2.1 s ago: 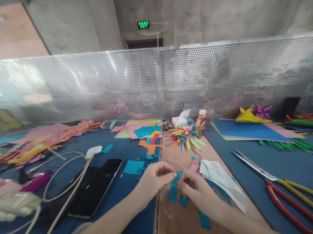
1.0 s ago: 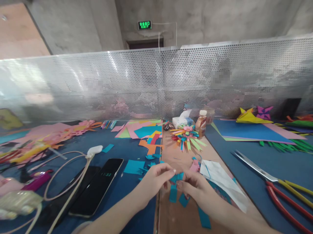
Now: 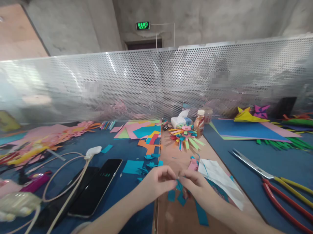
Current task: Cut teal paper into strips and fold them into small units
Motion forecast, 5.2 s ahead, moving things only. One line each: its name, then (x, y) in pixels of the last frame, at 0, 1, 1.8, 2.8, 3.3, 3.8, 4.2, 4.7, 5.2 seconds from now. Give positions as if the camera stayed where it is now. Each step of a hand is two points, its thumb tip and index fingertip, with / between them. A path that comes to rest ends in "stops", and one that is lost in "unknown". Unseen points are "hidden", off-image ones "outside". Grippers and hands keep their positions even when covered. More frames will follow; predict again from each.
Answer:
small folded teal paper: (179, 185) (178, 174) (180, 179) (180, 183) (180, 183) (181, 185) stops
left hand: (178, 183)/(175, 181) (177, 175)/(177, 171) (176, 178)/(177, 175) (177, 179)/(177, 177) (177, 179)/(177, 178) (176, 182)/(178, 180) (176, 183)/(178, 181) (178, 184)/(177, 181) (179, 185)/(176, 181)
right hand: (177, 176)/(183, 188) (178, 174)/(179, 183) (179, 178)/(182, 188) (180, 177)/(186, 188) (181, 178)/(185, 188) (181, 180)/(186, 189) (180, 183)/(185, 189) (179, 183)/(186, 192) (182, 180)/(183, 183)

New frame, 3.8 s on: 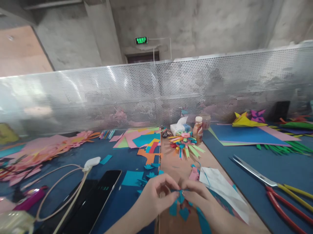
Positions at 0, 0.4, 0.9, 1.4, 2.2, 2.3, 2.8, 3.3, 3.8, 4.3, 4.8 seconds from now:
small folded teal paper: (181, 196) (181, 198) (180, 199) (180, 198) (178, 196) (178, 195) (178, 195) (178, 195) (177, 190) (177, 187) (178, 187)
left hand: (176, 193)/(178, 191) (176, 195)/(178, 192) (178, 195)/(177, 192) (179, 197)/(177, 192) (178, 191)/(175, 188) (178, 189)/(174, 188) (179, 187)/(175, 188) (179, 188)/(176, 188) (177, 183)/(174, 183) stops
right hand: (180, 191)/(186, 200) (180, 194)/(185, 201) (179, 194)/(187, 204) (182, 190)/(184, 195) (177, 185)/(183, 192) (178, 185)/(182, 191) (179, 184)/(182, 191) (179, 184)/(183, 191) (179, 184)/(185, 193) (173, 187)/(176, 194) (175, 189)/(180, 197)

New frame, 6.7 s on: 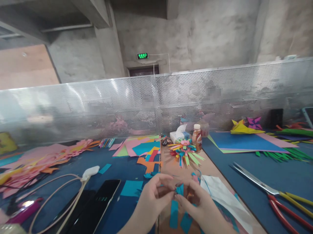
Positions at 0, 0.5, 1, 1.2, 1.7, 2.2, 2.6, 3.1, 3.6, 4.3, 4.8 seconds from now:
small folded teal paper: (179, 190) (181, 191) (182, 192) (182, 192) (181, 191) (176, 193) (177, 191) (175, 194) (174, 190) stops
left hand: (175, 194)/(173, 181) (175, 195)/(174, 182) (176, 196)/(175, 183) (175, 195)/(175, 183) (175, 195)/(175, 184) (181, 200)/(177, 181) (178, 194)/(174, 180) (177, 200)/(175, 181) (176, 195)/(173, 181) (172, 196)/(176, 183) (172, 198)/(177, 184)
right hand: (177, 193)/(176, 190) (176, 193)/(178, 191) (176, 194)/(180, 193) (176, 194)/(180, 193) (176, 193)/(179, 192) (177, 188)/(180, 192) (179, 183)/(177, 188) (176, 188)/(181, 197) (178, 186)/(176, 191) (179, 192)/(175, 192) (178, 194)/(175, 193)

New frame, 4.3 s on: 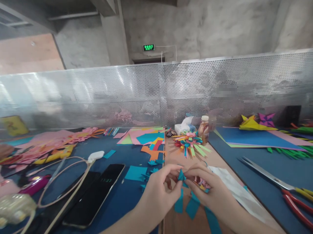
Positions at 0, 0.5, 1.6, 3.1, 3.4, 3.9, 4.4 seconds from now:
left hand: (180, 182)/(185, 170) (180, 184)/(186, 170) (179, 184)/(188, 174) (183, 181)/(184, 176) (183, 183)/(185, 179) (185, 182)/(186, 180) (188, 184)/(185, 179)
right hand: (188, 179)/(183, 178) (187, 180)/(183, 179) (187, 179)/(186, 181) (187, 172)/(188, 181) (186, 174)/(190, 183) (190, 176)/(187, 181) (193, 181)/(188, 182)

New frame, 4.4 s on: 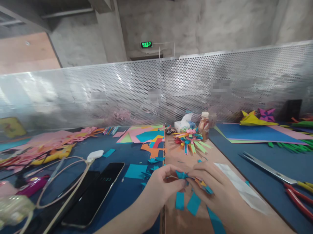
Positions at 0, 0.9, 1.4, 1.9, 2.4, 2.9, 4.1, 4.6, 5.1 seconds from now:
left hand: (189, 181)/(185, 175) (185, 180)/(186, 175) (184, 177)/(181, 173) (185, 176)/(182, 174) (187, 181)/(185, 178) (188, 179)/(186, 177) (186, 182)/(187, 179) (187, 181)/(188, 181) (189, 181)/(188, 182)
right hand: (194, 177)/(188, 179) (193, 176)/(187, 172) (191, 174)/(189, 181) (190, 171)/(190, 183) (191, 174)/(198, 191) (193, 174)/(188, 174) (193, 176)/(184, 174) (191, 175)/(187, 175) (193, 174)/(188, 177)

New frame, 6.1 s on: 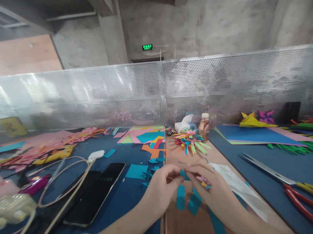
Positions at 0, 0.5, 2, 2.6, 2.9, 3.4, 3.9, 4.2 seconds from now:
small folded teal paper: (184, 174) (185, 177) (186, 174) (187, 179) (187, 180) (187, 180) (186, 179) (186, 176)
left hand: (184, 177)/(187, 177) (186, 178)/(184, 178) (185, 173)/(185, 183) (186, 180)/(183, 186) (188, 184)/(184, 188) (187, 184)/(185, 188) (187, 182)/(183, 187) (186, 178)/(180, 183)
right hand: (191, 173)/(186, 175) (192, 174)/(189, 181) (189, 170)/(188, 177) (191, 175)/(196, 183) (195, 179)/(197, 186) (192, 175)/(192, 185) (195, 177)/(191, 185) (191, 173)/(187, 181)

